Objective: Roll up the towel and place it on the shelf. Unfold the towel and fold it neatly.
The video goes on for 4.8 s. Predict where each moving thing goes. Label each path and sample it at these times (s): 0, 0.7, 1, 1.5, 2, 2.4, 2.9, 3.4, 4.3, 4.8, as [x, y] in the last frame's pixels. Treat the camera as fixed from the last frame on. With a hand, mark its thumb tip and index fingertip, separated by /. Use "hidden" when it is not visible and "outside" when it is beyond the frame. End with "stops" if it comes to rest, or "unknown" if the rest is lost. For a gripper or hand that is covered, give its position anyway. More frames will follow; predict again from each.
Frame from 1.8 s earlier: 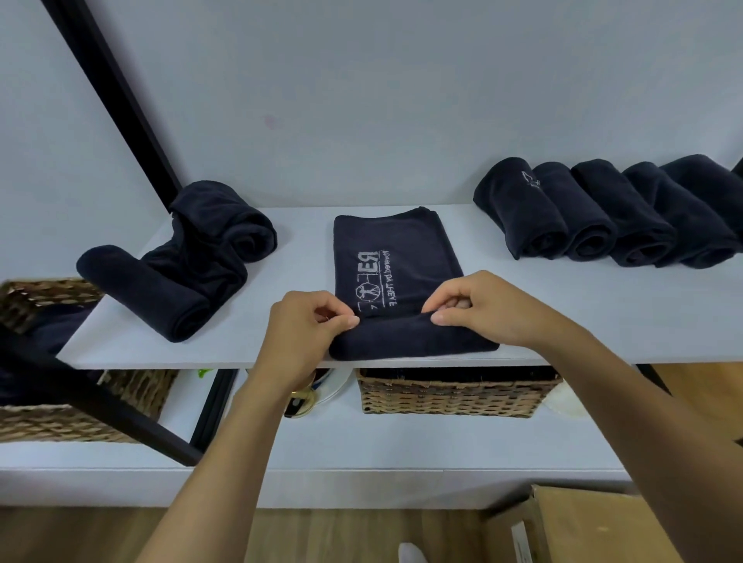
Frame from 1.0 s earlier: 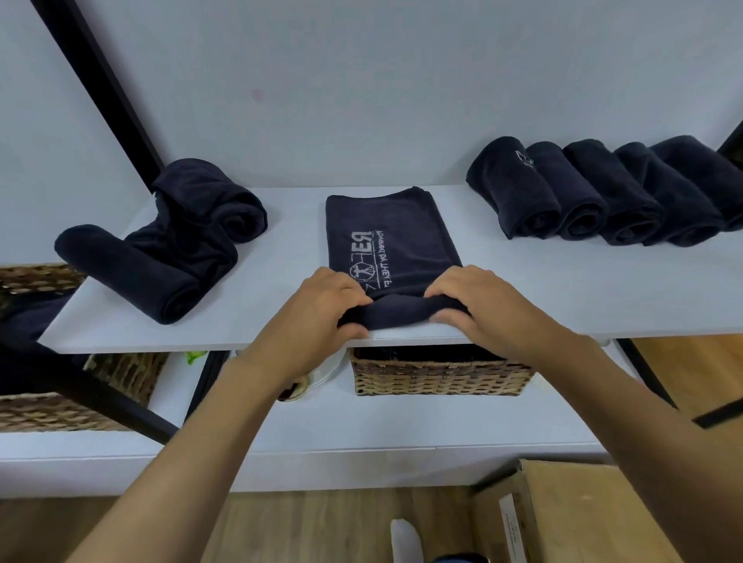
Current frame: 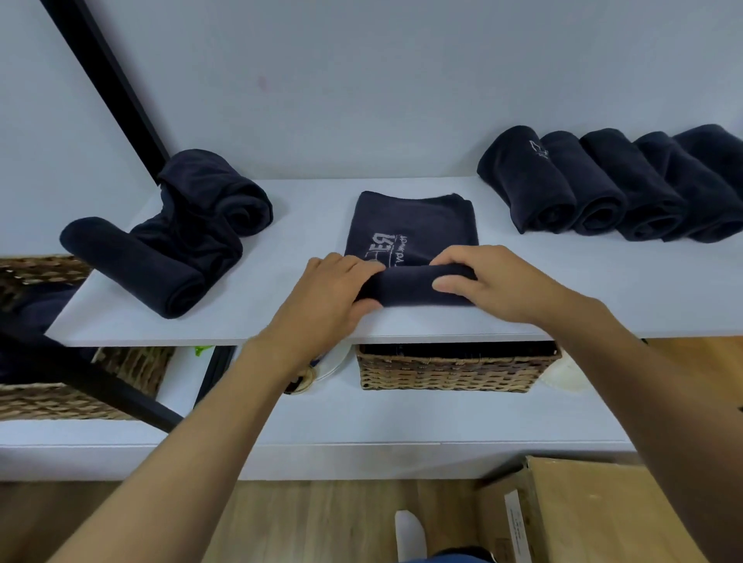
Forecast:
navy towel with white logo: [412, 255] [412, 235] [413, 223] [416, 212] [407, 193] [421, 174] [473, 166] [468, 164] [479, 179] [479, 179]
navy towel with white logo: [151, 260] [151, 260] [151, 260] [151, 260] [151, 260] [151, 260] [151, 260] [151, 260] [150, 264] [103, 229]
left hand: [376, 298]/[381, 267] [381, 257]/[389, 231] [394, 219]/[398, 218] [406, 216]/[400, 212] [408, 197]/[413, 191] [418, 183]/[396, 165] [473, 182]/[478, 165] [466, 184]/[468, 192] [183, 252]/[172, 250] [76, 86]/[78, 68]
right hand: [435, 279]/[427, 273] [423, 242]/[420, 239] [423, 249]/[419, 223] [422, 244]/[423, 213] [415, 204]/[416, 185] [428, 190]/[441, 177] [478, 163]/[484, 155] [477, 166]/[481, 155] [174, 236]/[162, 226] [88, 74]/[72, 74]

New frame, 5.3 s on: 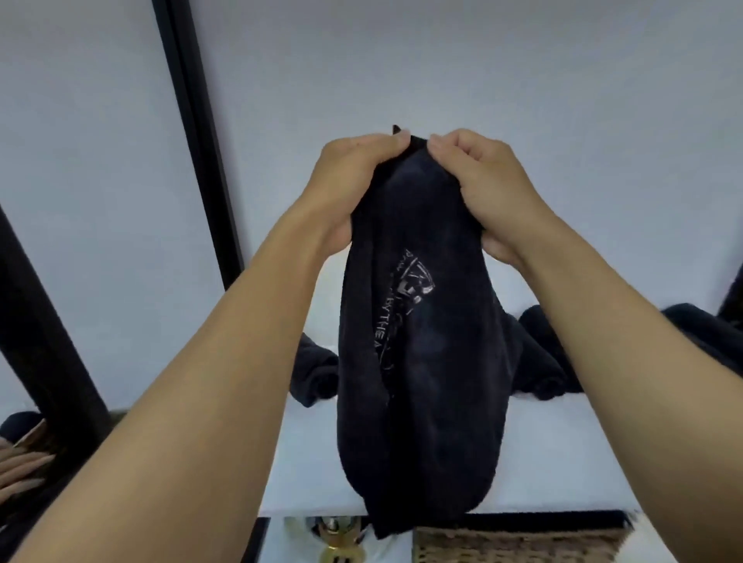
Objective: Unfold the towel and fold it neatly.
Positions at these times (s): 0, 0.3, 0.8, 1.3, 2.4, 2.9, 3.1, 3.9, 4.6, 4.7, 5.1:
navy towel with white logo: [420, 337] [570, 350] [637, 365] [566, 356] [466, 334] [475, 161] [491, 90] [592, 492] [442, 470] [439, 463] [443, 463]
left hand: [406, 139]/[416, 163] [502, 143]/[506, 166] [543, 152]/[540, 169] [439, 301]/[435, 309] [339, 240]/[338, 242] outside outside [308, 217]/[314, 251] [344, 393]/[328, 405] [348, 386]/[335, 401] [356, 360]/[348, 364]
right hand: [428, 139]/[431, 167] [506, 167]/[509, 183] [548, 169]/[554, 189] [549, 138]/[560, 140] [534, 226]/[546, 222] outside outside outside [483, 382]/[487, 384] [477, 375]/[483, 378] [479, 365]/[483, 362]

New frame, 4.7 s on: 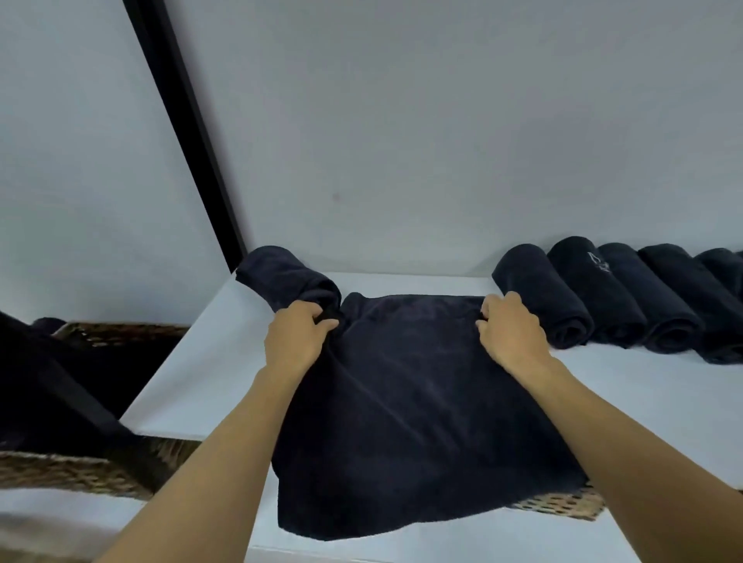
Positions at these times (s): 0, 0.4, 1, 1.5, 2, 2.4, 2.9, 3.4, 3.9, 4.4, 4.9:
navy towel with white logo: [416, 412] [426, 412] [423, 386] [412, 274] [408, 259] [410, 227] [428, 119] [435, 308] [440, 188] [406, 155] [415, 331]
left hand: [331, 317]/[311, 333] [345, 290]/[336, 294] [355, 259]/[349, 262] [292, 139]/[280, 137] [268, 133]/[233, 125] [270, 80]/[266, 72] [277, 13]/outside [274, 233]/[274, 232] [254, 52]/[256, 43] [261, 26]/[263, 24] [255, 302]/[253, 306]
right hand: [483, 316]/[490, 319] [488, 304]/[494, 301] [473, 256]/[481, 261] [551, 146]/[555, 151] [580, 122]/[573, 131] [578, 85]/[589, 78] outside [625, 191]/[627, 180] [642, 30]/[650, 16] [579, 20]/[581, 5] [617, 304]/[599, 298]

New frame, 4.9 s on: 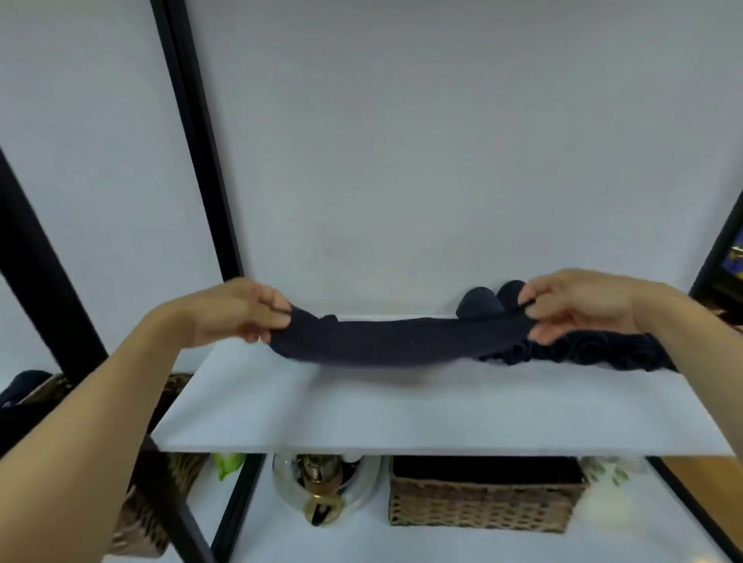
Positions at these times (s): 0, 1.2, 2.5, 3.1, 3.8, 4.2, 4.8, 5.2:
navy towel with white logo: [401, 340] [392, 379] [408, 389] [412, 390] [405, 394] [387, 396] [386, 388] [409, 392]
left hand: [284, 324]/[283, 326] [313, 321]/[324, 321] [315, 363]/[328, 356] [318, 343]/[320, 351] [311, 357]/[306, 356] [299, 375]/[290, 364] [310, 334]/[299, 331] [373, 319]/[362, 309]
right hand: [531, 316]/[520, 313] [374, 345]/[379, 329] [350, 354]/[343, 344] [351, 354]/[345, 344] [374, 347]/[371, 351] [401, 354]/[399, 345] [414, 360]/[426, 358] [441, 369]/[447, 357]

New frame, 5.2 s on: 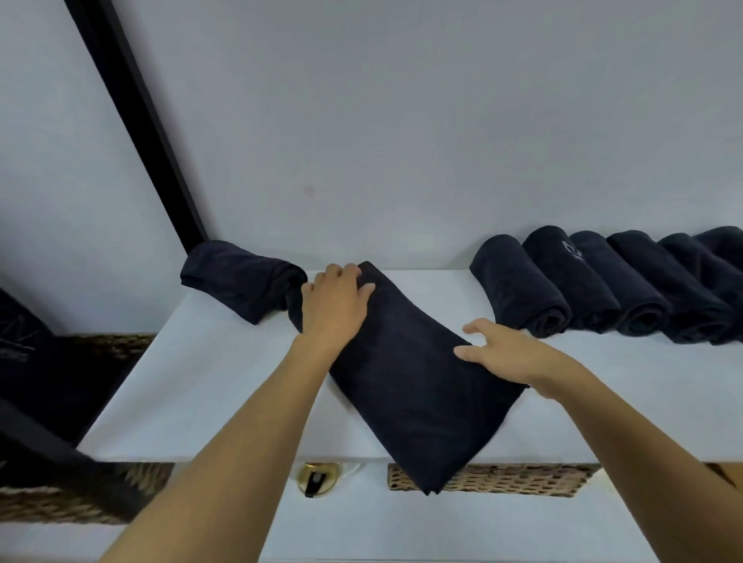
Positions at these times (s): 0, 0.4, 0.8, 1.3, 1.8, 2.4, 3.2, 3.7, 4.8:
navy towel with white logo: [412, 374] [405, 379] [394, 368] [395, 350] [397, 349] [387, 341] [378, 339] [386, 330] [390, 309]
left hand: [367, 282]/[354, 268] [328, 319]/[328, 296] [374, 410]/[367, 390] [343, 471]/[356, 445] [352, 401]/[345, 411] [363, 419]/[361, 401] [367, 395]/[356, 369] [368, 362]/[367, 342] [381, 305]/[371, 286]
right hand: [455, 349]/[462, 329] [467, 406]/[445, 371] [456, 447]/[444, 448] [455, 437]/[457, 431] [465, 392]/[469, 389] [409, 402]/[403, 401] [405, 358]/[395, 350] [400, 348]/[395, 335] [384, 287]/[384, 285]

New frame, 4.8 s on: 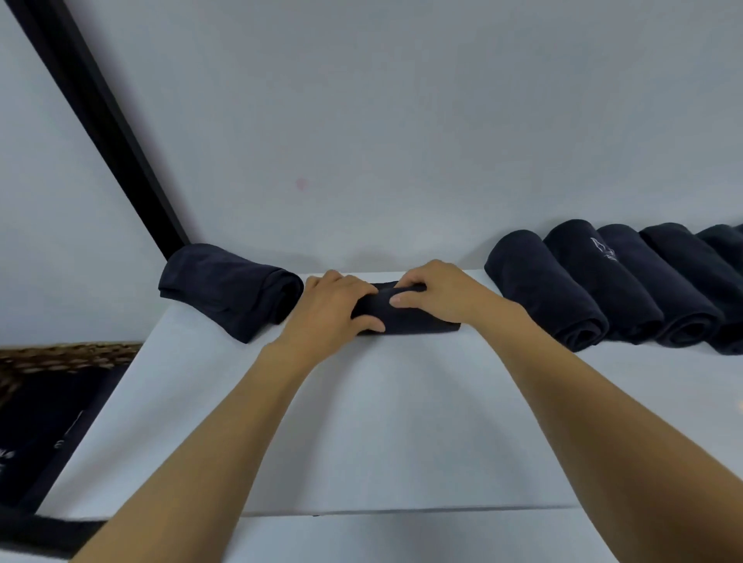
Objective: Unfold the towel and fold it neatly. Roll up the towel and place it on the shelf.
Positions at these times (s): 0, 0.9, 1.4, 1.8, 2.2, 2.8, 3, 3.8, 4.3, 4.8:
navy towel with white logo: [395, 310] [442, 301] [487, 303] [483, 298] [517, 291] stops
navy towel with white logo: [230, 289] [230, 289] [230, 289] [230, 289] [230, 289] [214, 292] [223, 296] [446, 407] [513, 494] outside
left hand: [389, 318]/[376, 295] [425, 261]/[404, 243] [477, 273]/[463, 258] [475, 280]/[455, 285] [355, 281]/[352, 267] [205, 291]/[206, 302] [216, 273]/[218, 272] [352, 54]/[364, 83] unknown
right hand: [391, 296]/[391, 293] [436, 275]/[452, 272] [494, 267]/[491, 260] [493, 267]/[491, 259] [375, 269]/[360, 247] [268, 278]/[245, 262] [238, 260]/[227, 247] [461, 153]/[470, 138] unknown

